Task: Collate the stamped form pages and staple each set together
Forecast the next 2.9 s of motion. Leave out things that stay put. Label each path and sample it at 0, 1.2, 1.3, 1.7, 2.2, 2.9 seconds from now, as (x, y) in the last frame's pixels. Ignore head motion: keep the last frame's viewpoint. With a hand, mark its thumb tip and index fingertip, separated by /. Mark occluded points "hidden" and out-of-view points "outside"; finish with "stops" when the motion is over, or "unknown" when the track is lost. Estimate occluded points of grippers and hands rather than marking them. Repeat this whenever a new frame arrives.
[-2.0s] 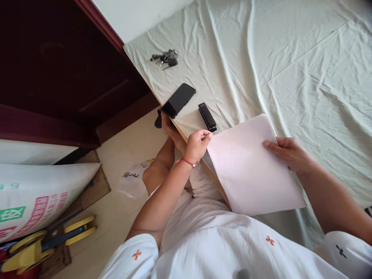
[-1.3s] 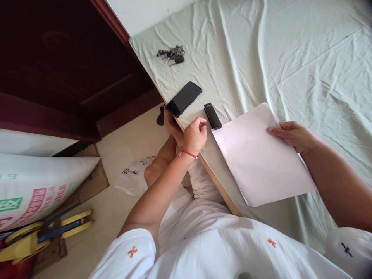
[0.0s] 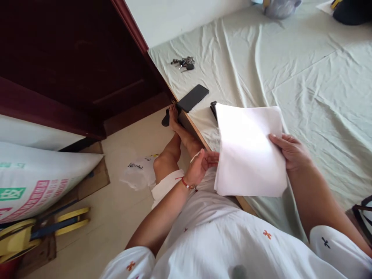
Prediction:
stack of white form pages: (250, 150) (227, 156) (226, 156) (236, 152) (225, 160) (229, 159)
left hand: (204, 148)/(218, 155) (210, 182)/(210, 180) (206, 178)/(209, 179) (204, 174)/(206, 179) (209, 181)/(210, 178) (208, 183)/(209, 181)
right hand: (267, 137)/(267, 140) (247, 142)/(250, 142) (247, 142)/(249, 144) (263, 138)/(262, 144) unknown

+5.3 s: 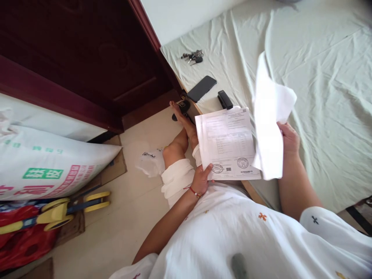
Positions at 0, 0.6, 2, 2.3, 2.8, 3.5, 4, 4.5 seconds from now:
stack of white form pages: (229, 145) (238, 144) (240, 146) (242, 145) (248, 142) (246, 144) (242, 144) (242, 143)
left hand: (214, 163)/(215, 167) (221, 174)/(222, 172) (223, 176)/(222, 168) (213, 164)/(216, 162) (208, 161)/(211, 159) (211, 164)/(215, 164) stops

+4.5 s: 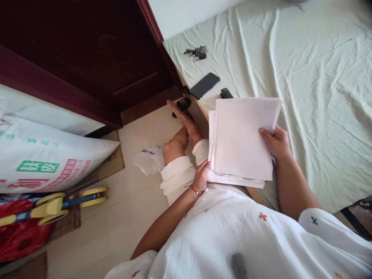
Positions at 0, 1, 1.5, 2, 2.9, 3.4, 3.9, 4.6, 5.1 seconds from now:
stack of white form pages: (243, 142) (247, 139) (235, 149) (240, 145) (238, 145) (235, 149) (240, 148) (237, 151) (236, 150)
right hand: (260, 130)/(260, 130) (279, 123)/(279, 123) (277, 123)/(274, 127) (258, 131)/(261, 135) (258, 131)/(266, 139) (284, 122)/(283, 124) (259, 131)/(265, 138) (257, 136)/(261, 144) (255, 134)/(259, 142)

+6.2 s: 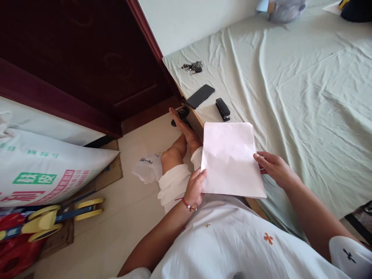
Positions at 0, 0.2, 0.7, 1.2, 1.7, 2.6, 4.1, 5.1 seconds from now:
stack of white form pages: (231, 159) (234, 161) (235, 123) (250, 116) (210, 103) (258, 122) (252, 121) (224, 137)
left hand: (209, 169)/(211, 167) (213, 173)/(214, 170) (217, 140)/(213, 132) (229, 130)/(226, 120) (206, 128)/(205, 123) (214, 129)/(208, 106) (209, 134)/(209, 136) unknown
right hand: (253, 154)/(251, 157) (253, 155)/(248, 157) (257, 141)/(256, 137) (257, 133)/(258, 125) (260, 141)/(248, 134) (275, 140)/(273, 136) (267, 136)/(271, 128) (262, 153)/(258, 151)

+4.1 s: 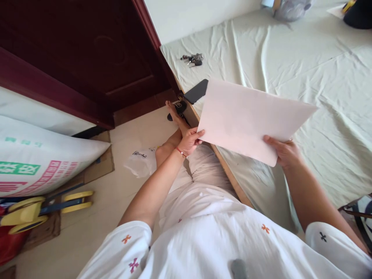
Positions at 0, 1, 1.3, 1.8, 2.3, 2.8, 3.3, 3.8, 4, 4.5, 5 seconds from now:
stack of white form pages: (250, 120) (221, 135) (228, 145) (234, 151) (240, 146) (254, 142) (257, 141) (257, 141) (257, 142) (249, 142) (219, 159)
right hand: (263, 137)/(269, 129) (257, 153)/(254, 151) (260, 143)/(254, 141) (249, 123)/(246, 126) (251, 121)/(251, 126) (258, 117)/(259, 120) (262, 115)/(263, 118) (263, 115)/(263, 118) (263, 116)/(263, 118) (274, 114)/(274, 117) (237, 138)/(240, 138)

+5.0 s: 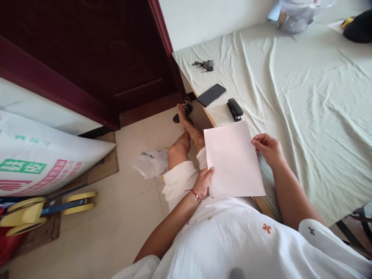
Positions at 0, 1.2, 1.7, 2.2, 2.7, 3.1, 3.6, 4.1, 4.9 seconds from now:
stack of white form pages: (233, 160) (237, 154) (236, 156) (236, 159) (240, 155) (239, 155) (248, 144) (233, 157) (241, 159)
left hand: (217, 168)/(220, 170) (218, 168)/(220, 170) (221, 171)/(223, 169) (222, 171)/(221, 168) (222, 172)/(219, 166) (221, 170)/(218, 166) (215, 166)/(216, 166) (220, 171)/(217, 163) (223, 174)/(222, 170)
right hand: (251, 140)/(254, 140) (257, 138)/(261, 147) unknown

